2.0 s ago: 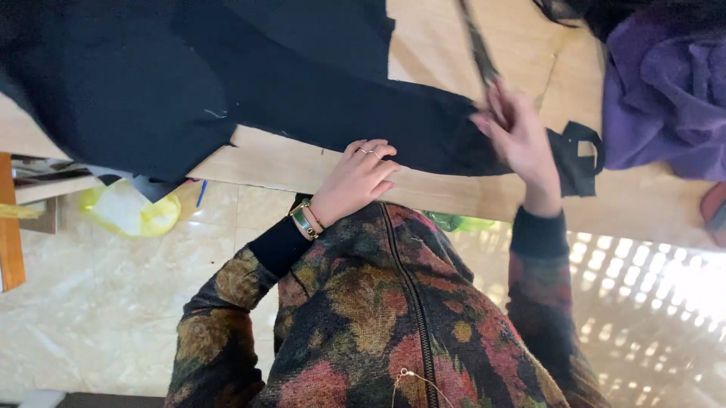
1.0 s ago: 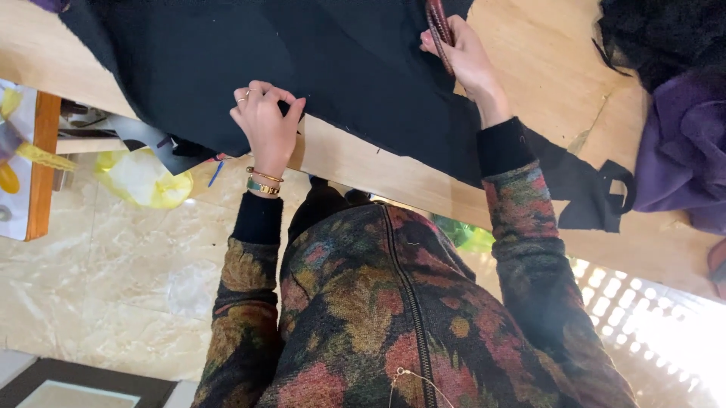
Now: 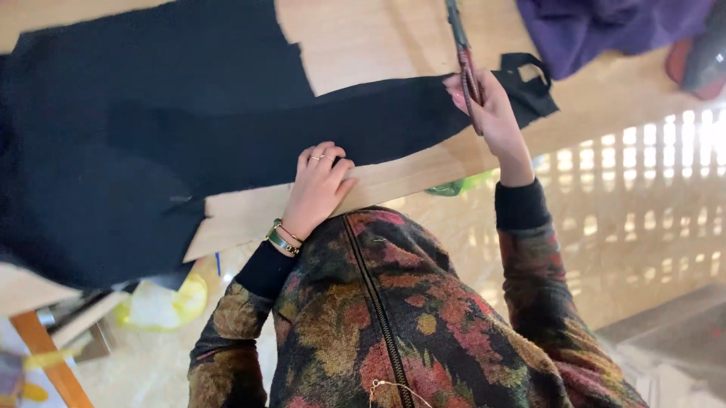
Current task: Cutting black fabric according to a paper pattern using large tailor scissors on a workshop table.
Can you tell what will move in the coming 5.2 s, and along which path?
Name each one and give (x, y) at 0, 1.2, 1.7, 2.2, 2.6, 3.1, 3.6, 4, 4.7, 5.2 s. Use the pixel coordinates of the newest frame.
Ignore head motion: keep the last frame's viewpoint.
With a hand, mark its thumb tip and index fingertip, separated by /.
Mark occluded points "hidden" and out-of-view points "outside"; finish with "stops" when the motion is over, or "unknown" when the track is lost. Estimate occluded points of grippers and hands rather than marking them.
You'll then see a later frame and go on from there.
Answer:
large tailor scissors: (463, 51) (532, 115) (496, 156) (485, 199) (490, 195) (477, 195) (481, 174) (475, 156) (497, 143) (316, 213)
small black fabric scrap: hidden hidden hidden hidden hidden hidden hidden hidden (527, 98) (501, 106)
left hand: (355, 176)/(348, 167) (421, 171)/(425, 130) (423, 170)/(428, 130) (445, 184)/(456, 147) (456, 174)/(457, 135) (453, 165)/(451, 152) (456, 174)/(454, 133) (456, 175)/(456, 133) (435, 178)/(444, 143) (227, 211)/(198, 190)
right hand: (453, 88)/(452, 78) (496, 153)/(503, 137) (511, 172)/(480, 163) (518, 215)/(472, 228) (522, 217)/(478, 222) (514, 216)/(467, 213) (493, 186)/(471, 169) (492, 168)/(467, 162) (507, 159)/(481, 179) (347, 217)/(330, 223)

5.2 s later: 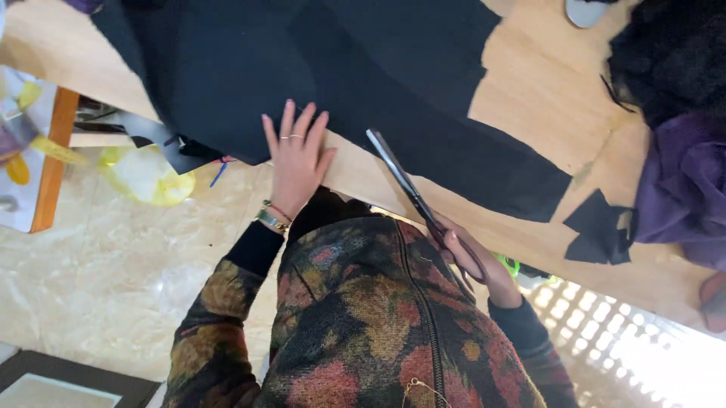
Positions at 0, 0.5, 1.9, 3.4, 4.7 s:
large tailor scissors: (420, 204) (379, 189) (348, 197) (305, 188) (331, 167)
large black fabric: (255, 51) (255, 51) (249, 38) (252, 26) (247, 29)
left hand: (340, 148)/(330, 114) (307, 137)/(304, 132) (284, 124)/(288, 121) (277, 124)/(283, 122) (278, 124)/(285, 123)
right hand: (456, 227)/(415, 220) (406, 210)/(385, 193) (352, 217)/(348, 201) (314, 201)/(286, 201) (334, 178)/(321, 181)

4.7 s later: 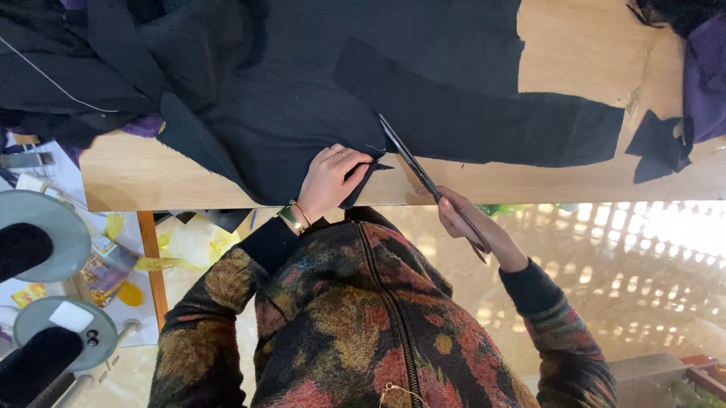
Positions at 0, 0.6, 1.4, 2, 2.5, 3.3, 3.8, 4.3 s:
large tailor scissors: (428, 184) (428, 163) (416, 133) (410, 126) (428, 178) (332, 165) (310, 138) (310, 127)
large black fabric: (295, 85) (296, 90) (292, 93) (290, 92) (281, 73) (262, 68) (255, 42) (257, 27)
left hand: (365, 163)/(370, 160) (366, 164)/(371, 161) (369, 164)/(372, 162) (366, 163)/(370, 161) (284, 147)/(284, 145) (241, 133)/(240, 134) stops
right hand: (439, 193)/(419, 199) (438, 167)/(437, 189) (434, 140)/(419, 152) (422, 137)/(432, 158) (458, 190)/(426, 205) (348, 175)/(314, 180) (315, 148)/(287, 150) (312, 133)/(285, 138)

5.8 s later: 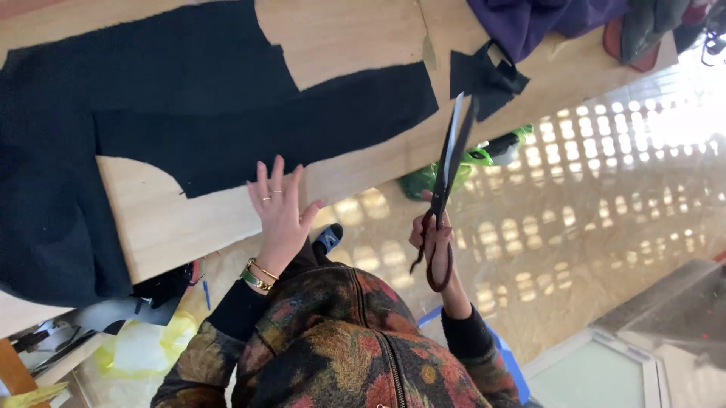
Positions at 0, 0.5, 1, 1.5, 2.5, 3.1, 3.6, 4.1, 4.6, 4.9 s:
large tailor scissors: (440, 195) (434, 112) (470, 64) (495, 36) (472, 38) (459, 44) (434, 56) (401, 64) (393, 68) (396, 63)
left hand: (322, 196)/(300, 166) (372, 134)/(360, 100) (431, 106)/(420, 91) (446, 74)/(435, 78) (447, 72)/(442, 71) (455, 68)/(446, 73) (463, 66)/(452, 74) (460, 71)/(451, 78) stops
right hand: (448, 222)/(424, 193) (457, 123)/(415, 116) (504, 52)/(472, 94) (524, 12)/(508, 55) (502, 22)/(464, 44) (476, 34)/(453, 55) (451, 49)/(426, 66) (422, 58)/(404, 69) (405, 65)/(393, 75) (405, 51)/(394, 63)

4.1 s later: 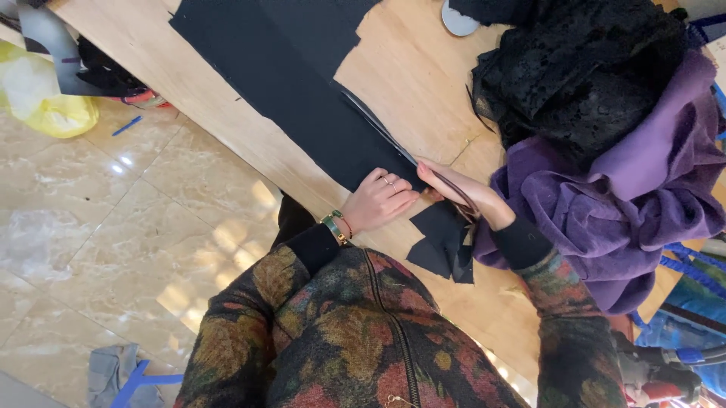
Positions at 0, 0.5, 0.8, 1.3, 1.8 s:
large tailor scissors: (407, 155) (397, 147) (403, 148) (363, 115) (344, 105)
left hand: (420, 198)/(412, 197) (417, 201)/(412, 199) (417, 202)/(414, 200) (414, 206)/(414, 205) (404, 196)/(407, 194)
right hand: (420, 169)/(407, 164) (403, 154)/(395, 155) (412, 145)/(406, 150) (365, 126)/(361, 128) (354, 117)/(369, 139)

